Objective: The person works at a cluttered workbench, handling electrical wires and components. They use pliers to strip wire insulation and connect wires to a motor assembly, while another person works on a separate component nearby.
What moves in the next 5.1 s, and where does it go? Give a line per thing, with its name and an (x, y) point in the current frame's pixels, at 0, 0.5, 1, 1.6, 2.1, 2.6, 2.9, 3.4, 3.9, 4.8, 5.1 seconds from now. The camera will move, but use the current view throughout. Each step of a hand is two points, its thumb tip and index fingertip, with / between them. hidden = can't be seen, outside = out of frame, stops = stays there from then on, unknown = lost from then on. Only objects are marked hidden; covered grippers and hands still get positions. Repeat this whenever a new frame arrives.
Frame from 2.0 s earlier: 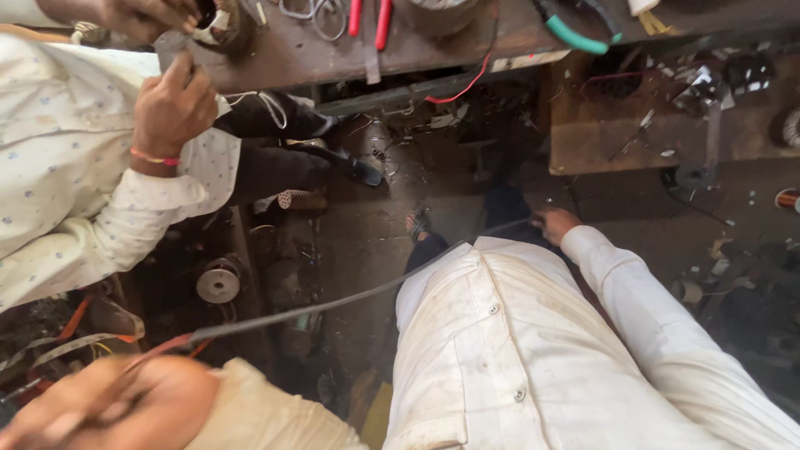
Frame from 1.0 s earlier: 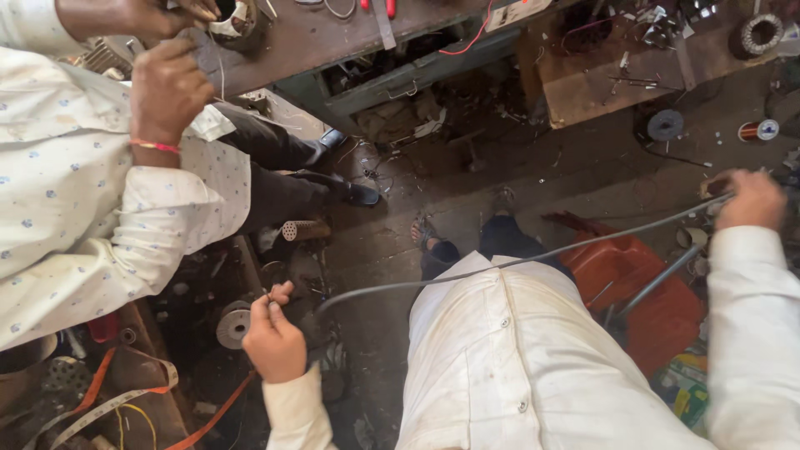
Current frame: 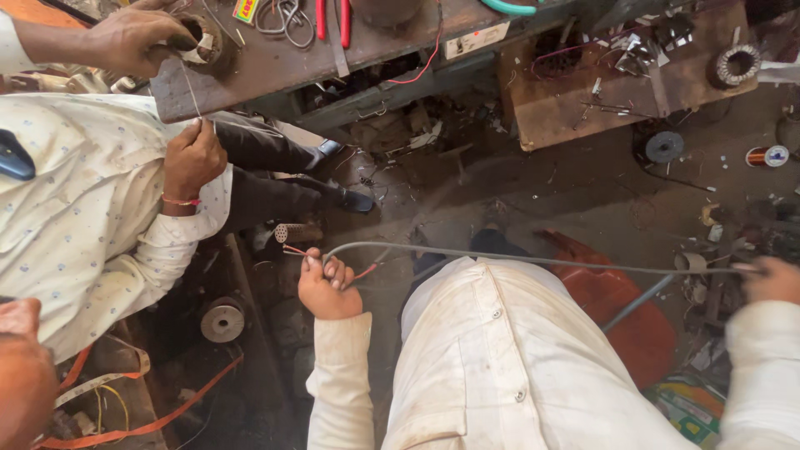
grey electrical cable with red and black wire ends: (531, 260) (580, 283) (567, 302) (318, 254) (625, 142) (428, 169) (394, 144) (370, 132) (357, 129) (358, 127) (357, 152)
left hand: (310, 257)/(316, 254) (326, 238)/(328, 232) (299, 274)/(304, 280) (330, 253)/(329, 244) (370, 222)/(368, 218) (424, 172)/(430, 167) (395, 136)/(401, 129) (362, 111)/(368, 111) (350, 106)/(357, 108) (351, 103)/(357, 105) unknown
right hand: (698, 253)/(704, 246) (541, 219)/(535, 201) (591, 200)/(590, 181) (659, 184)/(667, 154) (628, 166)/(636, 144) (576, 93)/(569, 73) (529, 74)/(524, 69) (509, 65)/(504, 68) (508, 57)/(502, 62) (502, 46)/(496, 55) (505, 41)/(499, 49)

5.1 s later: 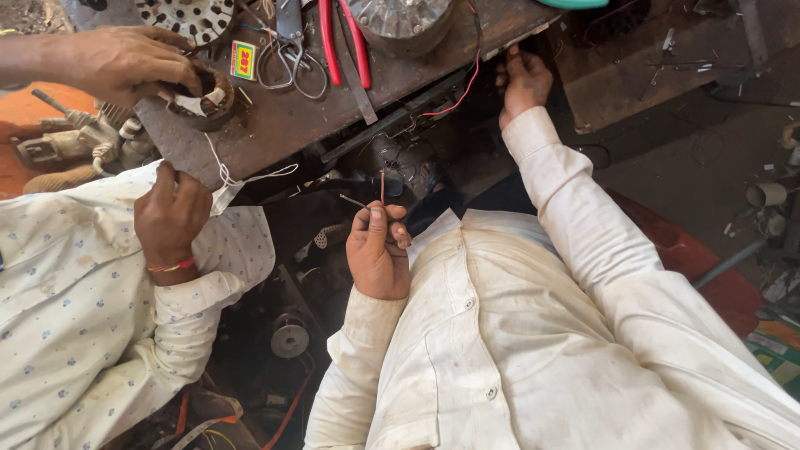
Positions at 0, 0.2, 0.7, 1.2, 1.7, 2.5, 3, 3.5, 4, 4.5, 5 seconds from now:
grey electrical cable with red and black wire ends: (381, 204) (379, 204) (385, 205) (388, 204) (388, 197) (477, 158) (482, 181) (474, 187) stops
right hand: (513, 46)/(508, 55) (513, 51)/(512, 52) (508, 48)/(508, 53) (502, 49)/(505, 51) (508, 68)/(518, 64) (477, 177)/(476, 172) (504, 158)/(503, 141) (493, 168)/(488, 148) (500, 160)/(491, 149) stops

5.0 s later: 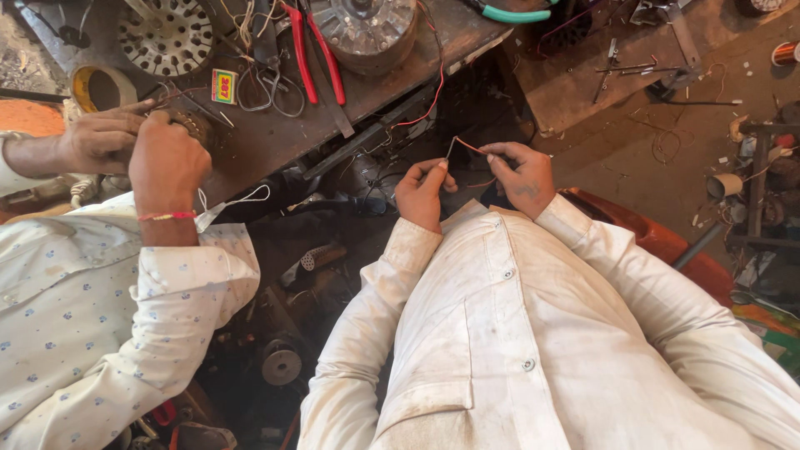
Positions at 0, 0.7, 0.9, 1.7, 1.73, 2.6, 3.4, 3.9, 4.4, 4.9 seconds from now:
grey electrical cable with red and black wire ends: (479, 184) (456, 172) (449, 157) (442, 147) stops
left hand: (443, 164)/(445, 162) (421, 162)/(424, 159) (406, 149)/(410, 147) (405, 138)/(408, 136) stops
right hand: (491, 157)/(484, 148) (469, 144)/(462, 140) (465, 126)/(460, 120) (458, 117)/(453, 111) (458, 117)/(454, 112) (457, 122)/(454, 114) (457, 121)/(454, 113) (458, 122)/(455, 114) (457, 122)/(453, 114) (457, 115)/(454, 108)

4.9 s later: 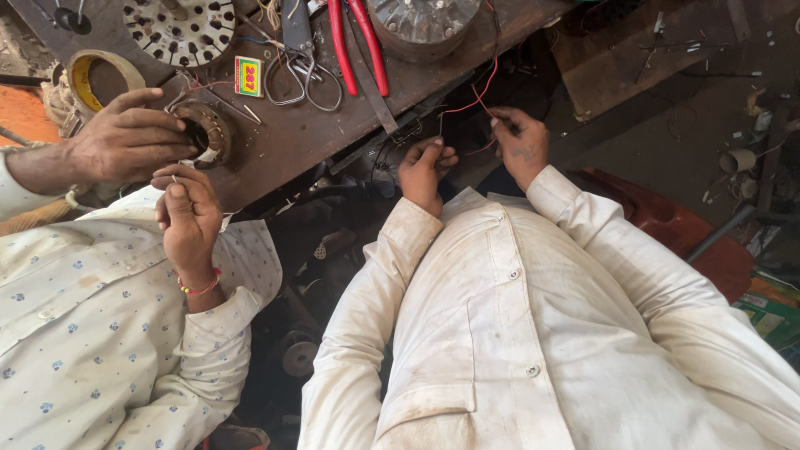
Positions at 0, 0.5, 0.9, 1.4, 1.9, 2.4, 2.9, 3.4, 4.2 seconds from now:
grey electrical cable with red and black wire ends: (476, 151) (476, 150) (476, 150) (476, 155) (478, 149) (478, 159) (478, 177) (532, 141) (525, 186)
left hand: (437, 143)/(440, 141) (438, 147)/(440, 144) (437, 148)/(440, 146) (439, 147)/(442, 145) (441, 148)/(444, 145) (441, 152)/(444, 150) (438, 169)/(441, 167) (524, 144)/(522, 137) (519, 189)/(517, 183)
right hand: (494, 120)/(489, 112) (493, 119)/(489, 109) (492, 120)/(488, 110) (491, 125)/(487, 116) (495, 117)/(490, 107) (495, 128)/(491, 119) (498, 153)/(493, 146) (543, 149)/(539, 134) (544, 58)/(554, 39)

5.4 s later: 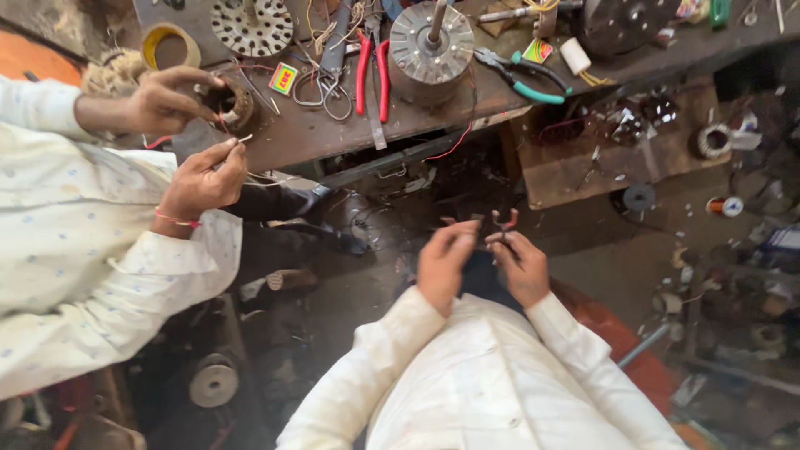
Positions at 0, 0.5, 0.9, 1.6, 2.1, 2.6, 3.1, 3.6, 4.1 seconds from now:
grey electrical cable with red and black wire ends: (495, 231) (537, 279) (440, 276) (656, 274) (682, 211) (712, 234) (700, 223) (688, 217) (686, 210)
left hand: (469, 238)/(474, 231) (526, 299)/(523, 295) (322, 361)/(313, 348) (623, 288)/(614, 281) (735, 251)/(726, 246) (320, 190)/(322, 189) (234, 158)/(230, 159) (234, 162)/(227, 162) (237, 164)/(227, 168)
right hand: (496, 246)/(492, 242) (476, 293)/(472, 274) (517, 297)/(514, 285) (673, 300)/(664, 303) (650, 295)/(642, 269) (702, 260)/(694, 259) (699, 250)/(692, 248) (687, 244)/(683, 242) (687, 237)/(683, 234)

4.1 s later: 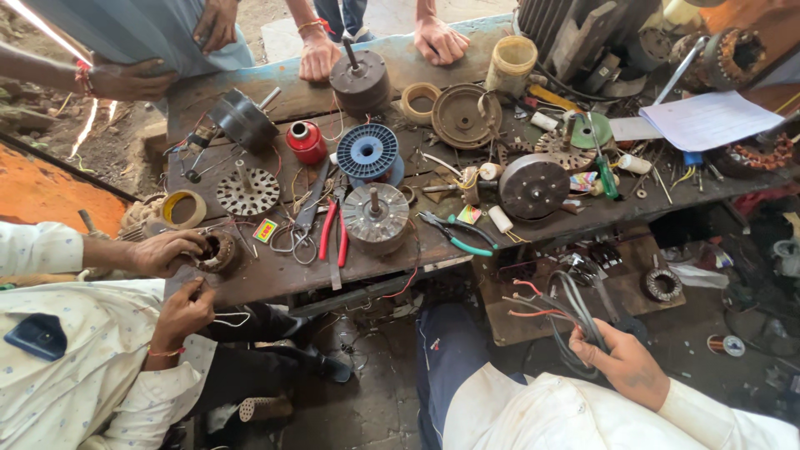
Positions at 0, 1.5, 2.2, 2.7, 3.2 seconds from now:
grey electrical cable with red and black wire ends: (571, 319) (557, 315) (538, 314) (482, 333) (410, 408)
left hand: (200, 281)/(190, 284) (183, 260)/(193, 259) (193, 258)/(200, 261) (181, 278)/(199, 274) (242, 372)/(236, 371)
right hand: (575, 344)/(576, 342) (559, 341)/(562, 339) (540, 338)/(542, 336) (475, 351)/(484, 350) (405, 436)/(423, 438)

